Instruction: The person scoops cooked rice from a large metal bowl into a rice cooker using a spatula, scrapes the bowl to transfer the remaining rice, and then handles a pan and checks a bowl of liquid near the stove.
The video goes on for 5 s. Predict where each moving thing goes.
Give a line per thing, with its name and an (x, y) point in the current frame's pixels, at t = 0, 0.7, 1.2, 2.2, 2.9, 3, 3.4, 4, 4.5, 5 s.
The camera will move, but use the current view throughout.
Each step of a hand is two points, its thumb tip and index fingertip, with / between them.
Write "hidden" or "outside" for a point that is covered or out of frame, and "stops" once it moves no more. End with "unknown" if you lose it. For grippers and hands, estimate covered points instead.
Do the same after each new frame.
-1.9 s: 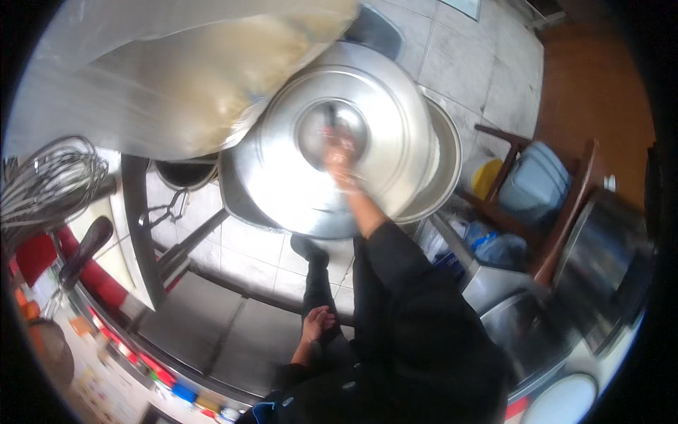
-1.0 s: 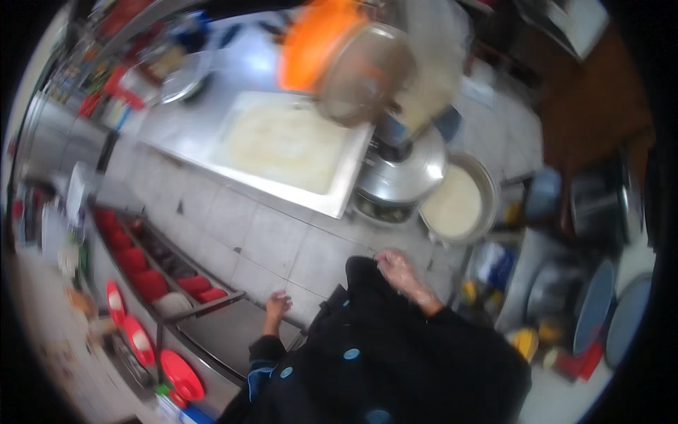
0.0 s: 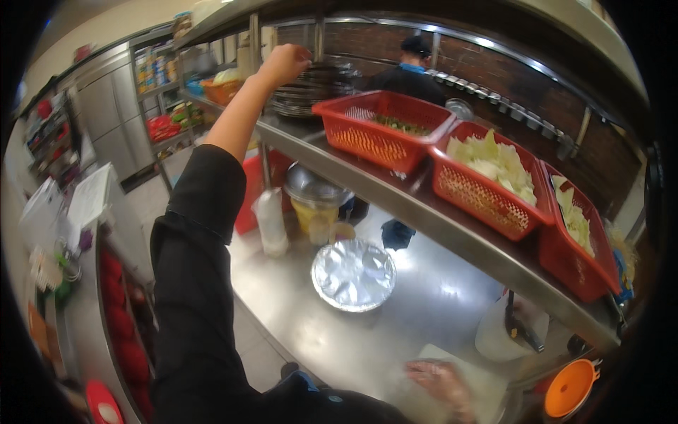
round steel plate: (316, 68) (299, 37) (295, 28) (267, 42) hidden hidden hidden outside outside outside
large metal rice pot: (498, 409) (498, 409) (498, 409) (498, 409) (498, 409) (498, 409) (498, 409) (498, 409) (487, 415) (485, 417)
left hand: (309, 64)/(308, 57) (299, 30)/(299, 30) (275, 15)/(276, 12) (241, 61)/(243, 55) outside outside unknown
right hand: (414, 374)/(409, 366) (349, 62)/(364, 62) (371, 68)/(368, 69) (378, 141)/(391, 141) unknown

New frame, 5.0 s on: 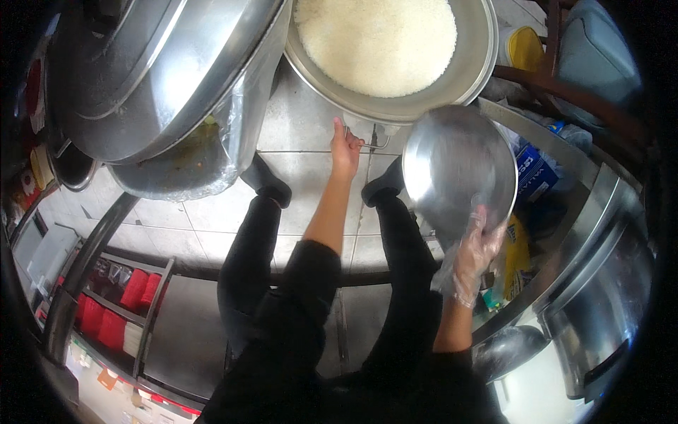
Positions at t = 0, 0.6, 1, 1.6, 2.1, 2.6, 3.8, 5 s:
round steel plate: (459, 173) (361, 109) (331, 83) (317, 76) (348, 96) (340, 96) (385, 147) hidden
large metal rice pot: (387, 45) (371, 82) stops
left hand: (335, 121)/(347, 129) (340, 183)/(345, 190) (326, 194)/(335, 199) (330, 193)/(336, 196) (260, 219)/(259, 208) (282, 218)/(286, 213) (285, 236)/(289, 231) unknown
right hand: (482, 207)/(493, 196) (383, 126)/(382, 96) (333, 108)/(338, 81) (315, 91)/(324, 77) (355, 76)/(366, 71) (348, 83)/(349, 77) (417, 148)/(419, 130) unknown

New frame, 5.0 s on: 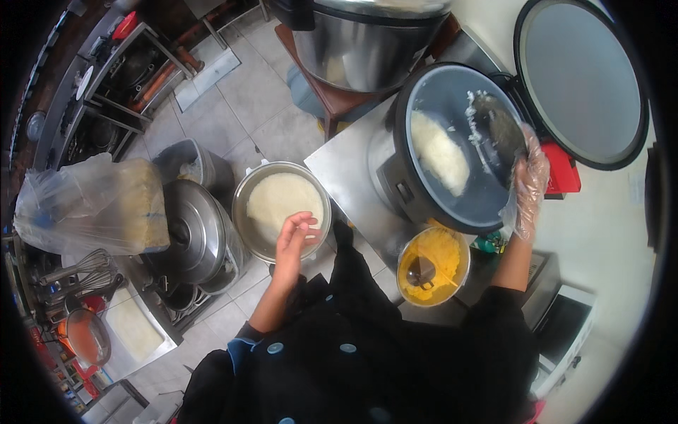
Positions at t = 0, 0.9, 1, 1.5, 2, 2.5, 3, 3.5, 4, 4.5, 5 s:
round steel plate: (498, 138) (280, 212) (271, 202) (267, 193) (284, 200) (276, 214) (301, 222) (421, 208) (516, 167) (362, 193) (291, 229)
left hand: (304, 225)/(310, 216) (280, 283)/(279, 283) (271, 269)/(269, 271) (269, 261)/(270, 263) (270, 266)/(273, 268) (266, 264)/(268, 266) (281, 282)/(282, 281) (237, 229)/(265, 201) (309, 237)/(316, 228) (298, 307)/(293, 302) (284, 270)/(284, 272)
right hand: (526, 163)/(520, 130) (288, 207)/(289, 194) (275, 199)/(274, 188) (265, 202)/(269, 194) (288, 191)/(290, 187) (281, 209)/(282, 206) (306, 213)/(312, 207) (435, 239)/(453, 219) (539, 191)/(549, 171) (383, 204)/(395, 189) (295, 232)/(291, 227)

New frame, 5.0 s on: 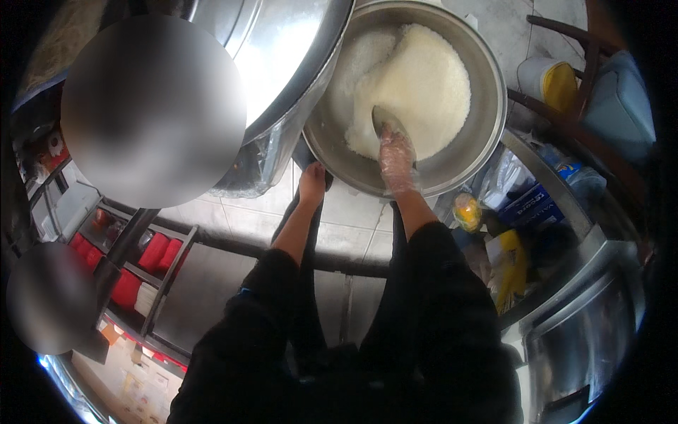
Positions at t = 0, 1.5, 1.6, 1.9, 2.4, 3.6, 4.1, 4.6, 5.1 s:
round steel plate: (389, 129) (411, 131) (411, 131) (388, 132) (382, 134) (459, 309) (479, 311) hidden (589, 381)
left hand: (322, 171)/(319, 170) (319, 164)/(320, 170) (319, 164)/(320, 170) (317, 163)/(318, 168) (316, 165)/(317, 169) (258, 272)/(277, 233) (226, 278)/(238, 251) (303, 227)/(301, 211) (362, 227)/(352, 218)
right hand: (391, 142)/(391, 126) (421, 139)/(425, 127) (423, 136)/(427, 127) (406, 158)/(404, 146) (398, 135)/(399, 122) (504, 339)/(520, 300) (521, 350)/(521, 321) outside unknown

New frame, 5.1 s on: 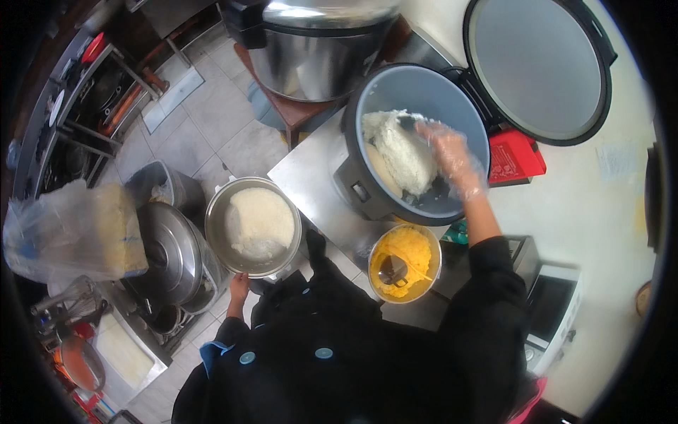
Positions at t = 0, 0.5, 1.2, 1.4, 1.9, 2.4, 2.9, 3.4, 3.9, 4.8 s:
round steel plate: (408, 136) (393, 128) (395, 155) (382, 134) (404, 167) (434, 151) (422, 142) (459, 139) (269, 225) (275, 208)
left hand: (244, 274)/(245, 276) (249, 268)/(251, 270) (241, 267)/(244, 269) (255, 268)/(257, 271) (257, 272)/(260, 274) (248, 281)/(250, 283) (251, 286)/(254, 289) (259, 326)/(258, 325) (286, 316)/(289, 315) (257, 294)/(258, 290)
right hand: (443, 141)/(426, 122) (414, 127)/(395, 120) (415, 158)/(391, 148) (405, 132)/(383, 131) (387, 175)/(382, 174) (461, 150)/(457, 127) (428, 140)/(431, 137) (488, 164)/(494, 144) (283, 222)/(283, 213) (273, 199)/(274, 193)

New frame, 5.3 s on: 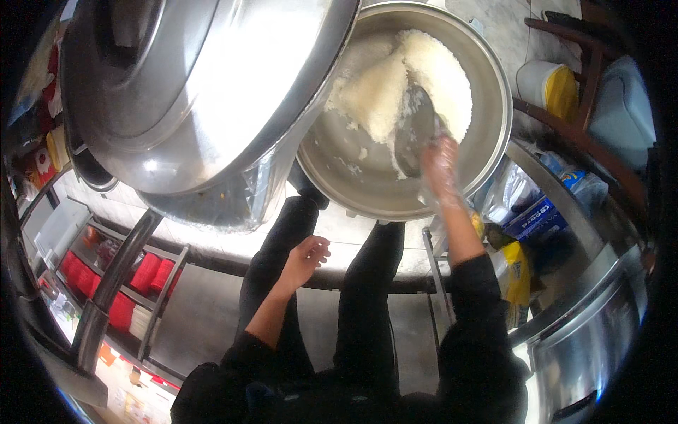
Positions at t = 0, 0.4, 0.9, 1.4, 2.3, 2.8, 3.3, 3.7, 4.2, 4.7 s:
round steel plate: (415, 129) (425, 113) (408, 115) (376, 96) (503, 316) hidden hidden (580, 392) (587, 388) (581, 356)
left hand: (322, 248)/(326, 245) (306, 235)/(308, 229) (310, 224)/(311, 217) (321, 227)/(323, 218) (268, 385)/(286, 333) unknown
right hand: (430, 136)/(436, 119) (440, 121)/(447, 107) (435, 122)/(438, 112) (393, 105)/(390, 105) (513, 357)/(518, 323) unknown

